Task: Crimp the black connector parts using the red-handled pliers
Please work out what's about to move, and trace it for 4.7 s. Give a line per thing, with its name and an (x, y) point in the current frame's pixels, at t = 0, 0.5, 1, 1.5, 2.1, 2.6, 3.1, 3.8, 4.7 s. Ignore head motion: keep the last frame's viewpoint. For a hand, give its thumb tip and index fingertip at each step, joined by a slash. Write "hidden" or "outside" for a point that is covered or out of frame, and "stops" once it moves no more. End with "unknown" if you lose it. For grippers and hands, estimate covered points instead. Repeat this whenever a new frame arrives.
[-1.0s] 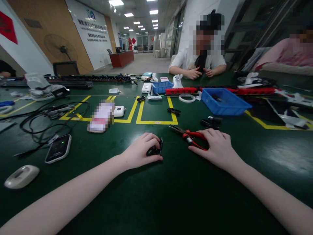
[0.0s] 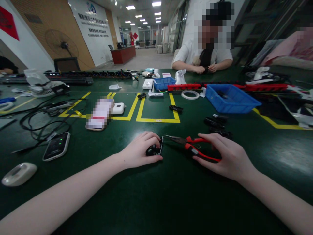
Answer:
red-handled needle-nose pliers: (190, 144) (188, 155) (188, 153) stops
left hand: (161, 159)/(159, 150) (160, 158)/(158, 150) (160, 158)/(158, 150) (160, 158)/(159, 150) (160, 158)/(159, 150) (160, 158)/(159, 149) (160, 157)/(164, 138) stops
right hand: (197, 156)/(197, 136) (196, 167)/(193, 143) (195, 165)/(193, 143) (195, 166)/(191, 144) (194, 165)/(191, 143) (193, 165)/(191, 144) (193, 165)/(191, 143) (191, 164)/(189, 144) (195, 163)/(191, 143)

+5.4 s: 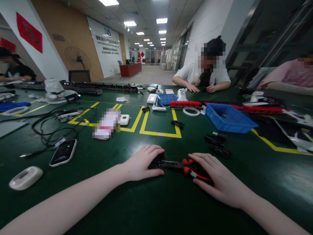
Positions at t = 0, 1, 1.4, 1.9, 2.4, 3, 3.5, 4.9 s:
red-handled needle-nose pliers: (187, 166) (190, 172) (190, 173) (190, 177) stops
black connector part with white label: (157, 162) (158, 166) (158, 167) (158, 169) stops
left hand: (164, 174)/(167, 152) (165, 183)/(168, 152) (165, 182)/(166, 154) (165, 185)/(168, 156) (165, 188)/(169, 158) stops
right hand: (197, 177)/(188, 155) (194, 180)/(191, 164) (194, 181)/(190, 164) (195, 184)/(190, 166) (193, 185)/(189, 168) (195, 186)/(190, 168) (196, 187)/(190, 168) (194, 185)/(190, 167)

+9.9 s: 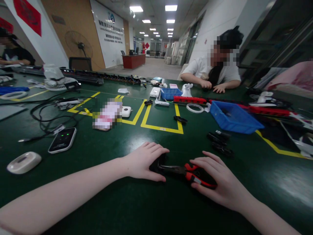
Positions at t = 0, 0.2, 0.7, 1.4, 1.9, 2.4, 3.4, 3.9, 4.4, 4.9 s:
left hand: (165, 182)/(171, 153) (165, 182)/(171, 153) (164, 181)/(170, 153) (164, 180)/(171, 152) (164, 179)/(165, 163) (163, 177)/(163, 165) (161, 178)/(161, 167) stops

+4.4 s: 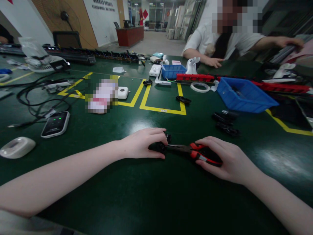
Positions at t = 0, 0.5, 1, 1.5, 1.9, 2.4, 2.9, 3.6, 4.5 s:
red-handled needle-nose pliers: (195, 151) (194, 150) (198, 147) (199, 136) stops
black connector part with white label: (159, 146) (159, 145) (159, 142) (165, 132) (174, 148) (172, 150) (176, 149) (181, 152) (184, 149)
left hand: (163, 158)/(166, 148) (163, 158)/(164, 149) (165, 153)/(170, 141) (164, 129)/(168, 131) (163, 131)/(177, 141) (159, 136)/(182, 148) (161, 139)/(185, 151) (166, 140)/(182, 159) (176, 143)/(185, 151)
right hand: (199, 160)/(195, 145) (198, 159)/(195, 144) (200, 155)/(199, 141) (200, 145)/(202, 131) (198, 152)/(194, 139) (195, 161)/(187, 149) (193, 168)/(186, 162) (185, 172)/(177, 171) (196, 170)/(189, 170)

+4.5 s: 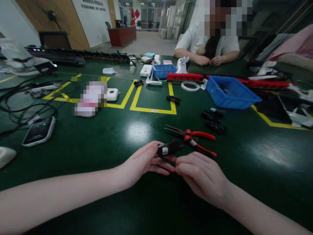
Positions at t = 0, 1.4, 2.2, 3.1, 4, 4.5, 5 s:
black connector part with white label: (170, 149) (172, 171) (171, 174) (165, 164) (166, 161) (166, 162) (163, 163)
left hand: (161, 143)/(171, 150) (174, 187)/(177, 167) (175, 193)/(176, 172) (172, 184)/(166, 169) (169, 174)/(169, 167) (165, 170)/(168, 171) (166, 172)/(171, 168)
right hand: (181, 169)/(174, 170) (187, 176)/(180, 178) (182, 179)/(176, 182) (172, 167)/(167, 168) (177, 168)/(169, 169) (175, 168)/(169, 171) (176, 164)/(170, 164)

